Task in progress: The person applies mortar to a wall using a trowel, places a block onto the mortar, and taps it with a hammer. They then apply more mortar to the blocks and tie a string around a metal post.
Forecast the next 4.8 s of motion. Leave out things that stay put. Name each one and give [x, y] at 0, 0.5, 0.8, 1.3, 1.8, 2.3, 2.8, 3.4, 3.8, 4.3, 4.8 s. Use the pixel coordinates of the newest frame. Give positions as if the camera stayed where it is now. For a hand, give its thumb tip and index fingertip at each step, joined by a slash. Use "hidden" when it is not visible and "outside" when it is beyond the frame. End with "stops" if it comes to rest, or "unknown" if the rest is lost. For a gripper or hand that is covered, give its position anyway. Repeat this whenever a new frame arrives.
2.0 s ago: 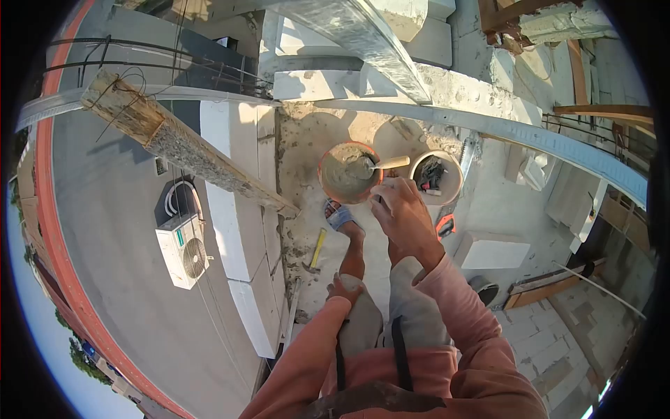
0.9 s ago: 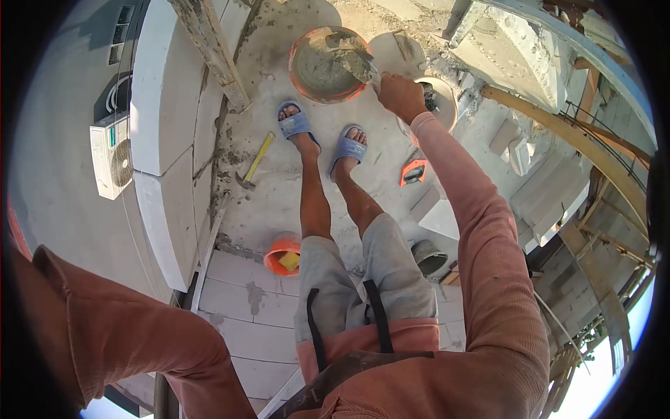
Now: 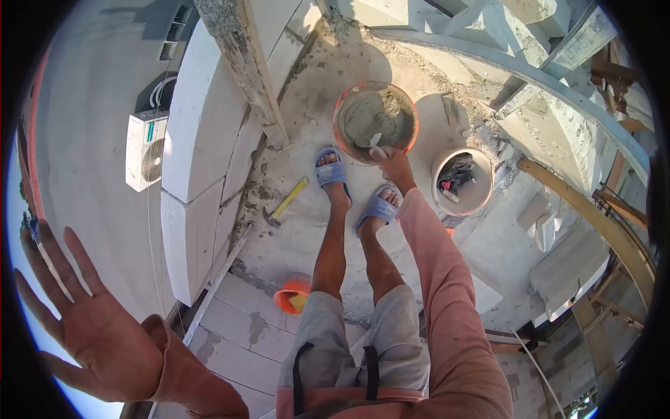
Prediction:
steel trowel with wooden handle: [375, 141] [391, 165] [396, 137] outside outside [406, 56] [371, 140] [374, 137] [403, 21] [385, 20] [379, 24]
left hand: [52, 327]/[45, 240] [338, 295]/[315, 274] [332, 282]/[316, 267] [332, 278]/[314, 265] [333, 278]/[315, 265] [332, 277]/[314, 264] [331, 278]/[314, 264] [329, 274]/[312, 259] [323, 268]/[306, 251] stops
right hand: [372, 152]/[377, 158] [395, 179]/[400, 180] [410, 149]/[407, 161] [394, 3]/outside [405, 19]/[414, 13] [402, 76]/[407, 82] [366, 151]/[376, 154] [379, 156]/[373, 157] [406, 31]/[386, 26] [393, 32]/[372, 29] [391, 34]/[368, 33]

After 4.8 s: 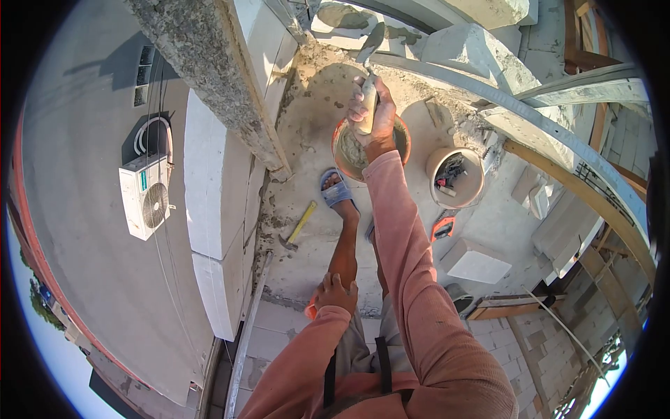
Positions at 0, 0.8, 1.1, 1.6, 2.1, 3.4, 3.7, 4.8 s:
steel trowel with wooden handle: [367, 65] [394, 62] [374, 92] [399, 166] [376, 172] [448, 92] [484, 105] [511, 70]
right hand: [383, 78]/[360, 79] [401, 81]/[380, 76] [390, 114]/[368, 115] [393, 181]/[404, 176] [386, 197]/[388, 185] [469, 121]/[454, 118] [513, 130]/[489, 132] [522, 125]/[525, 117]

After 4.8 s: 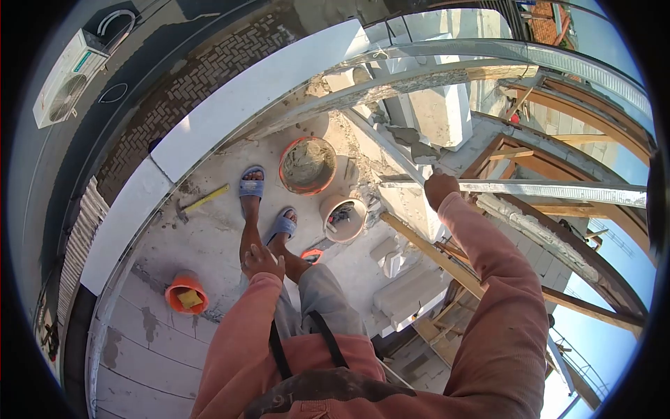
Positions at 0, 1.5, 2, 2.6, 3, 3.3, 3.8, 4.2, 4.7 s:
steel trowel with wooden handle: [432, 168] [308, 184] stops
short white concrete block: [435, 113] [435, 113] [442, 88] [431, 76] [415, 87] [399, 89] [385, 88] [382, 91] [378, 91]
left hand: [281, 260]/[262, 247] [261, 278]/[249, 271] [301, 268]/[286, 262] [439, 78]/[419, 66] [443, 77]/[406, 62] [420, 78]/[386, 62] [409, 80]/[378, 66] [406, 80]/[377, 68] [400, 81]/[369, 75]
right hand: [433, 189]/[434, 187] [453, 125]/[469, 104] [446, 116]/[463, 97] [445, 111]/[466, 93] [433, 114]/[455, 88] [423, 113]/[446, 85] [410, 113]/[429, 85] stops

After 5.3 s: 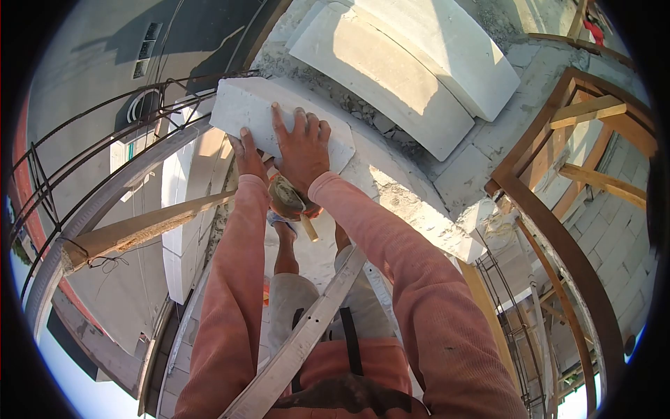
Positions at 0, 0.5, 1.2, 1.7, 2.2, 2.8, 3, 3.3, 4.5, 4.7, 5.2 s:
short white concrete block: [281, 124] [279, 124] [281, 123] [286, 109] [297, 105] [310, 100] [314, 99] [314, 99] [287, 113] [286, 114] [281, 116]
claw hammer with yellow handle: [241, 232] [241, 232] [241, 232] [241, 232] [241, 232] [241, 235] [244, 258] [271, 306] [352, 48] [273, 123] [250, 133]
left hand: [243, 129]/[233, 132] [243, 129]/[232, 133] [245, 127]/[231, 132] [241, 173]/[241, 162] [270, 315]/[260, 300] [280, 309]/[266, 300] [285, 310]/[272, 301] [263, 301]/[261, 291] [280, 141]/[257, 139] stops
right hand: [282, 153]/[279, 106] [282, 153]/[279, 107] [280, 156]/[280, 106] outside/[447, 416] [279, 302]/[282, 301] [247, 231]/[246, 228] [253, 266]/[261, 262] [284, 330]/[292, 331] [340, 122]/[350, 126] [299, 172]/[320, 156] [275, 163]/[295, 155]

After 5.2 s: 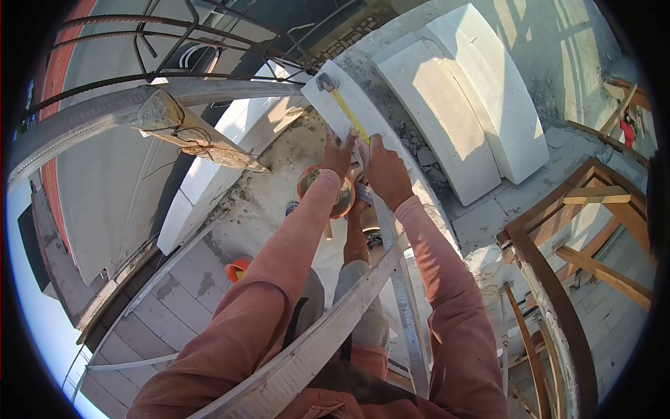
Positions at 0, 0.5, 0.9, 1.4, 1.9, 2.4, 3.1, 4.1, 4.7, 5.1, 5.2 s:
claw hammer with yellow handle: [349, 113] [357, 114] [435, 82] [385, 98] [392, 91] [356, 108] [365, 112] [362, 105] [371, 111] [429, 108] [453, 107]
left hand: [356, 133]/[331, 122] [355, 133]/[334, 123] [357, 132]/[334, 126] [358, 129]/[336, 124] [358, 128]/[334, 124] [349, 134]/[335, 127] [352, 135]/[334, 126] [357, 144]/[344, 106] [349, 141]/[342, 108] [372, 153]/[348, 103] [373, 155]/[348, 104]
right hand: [359, 146]/[374, 148] [368, 151]/[380, 155] [435, 84]/[426, 106] [380, 100]/[384, 117] [401, 127]/[410, 121] [370, 152]/[384, 144] [371, 153]/[381, 156] [372, 148]/[389, 145] [374, 150]/[382, 146] [422, 127]/[422, 141] [447, 120]/[446, 143]

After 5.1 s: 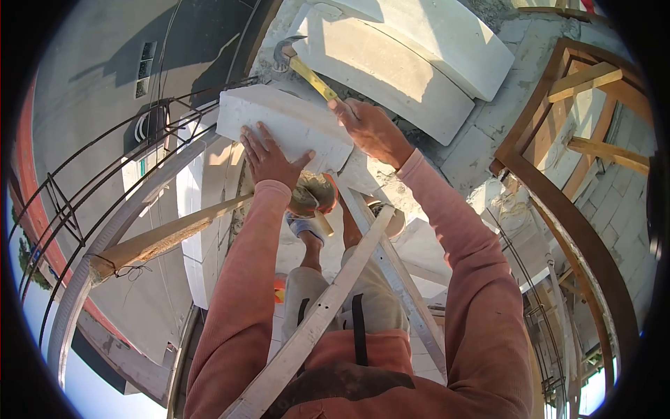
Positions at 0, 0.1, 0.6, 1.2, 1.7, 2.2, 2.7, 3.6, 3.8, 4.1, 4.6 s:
short white concrete block: [285, 128] [287, 128] [284, 128] [281, 128] [278, 127] [271, 130] [267, 132] [273, 132] stops
claw hammer with yellow handle: [321, 88] [350, 69] [332, 79] [300, 91] [290, 89] [262, 69] [238, 72] [256, 114] [263, 101] [286, 137] [264, 87]
left hand: [308, 153]/[258, 122] [310, 154]/[258, 123] [295, 109]/[237, 138] [294, 110]/[237, 139] [295, 109]/[237, 138] [256, 136]/[240, 136] [289, 150]/[248, 132] [294, 161]/[255, 132] [298, 158]/[254, 132] [302, 158]/[257, 133] [300, 162]/[258, 137]
right hand: [330, 110]/[344, 119] [355, 85]/[374, 106] [346, 103]/[347, 95] [304, 98]/[313, 103] [298, 96]/[308, 101] [262, 99]/[276, 89] [236, 96]/[253, 99] [260, 136]/[278, 135] [282, 129]/[296, 121] [304, 109]/[301, 99] [287, 68]/[282, 60]

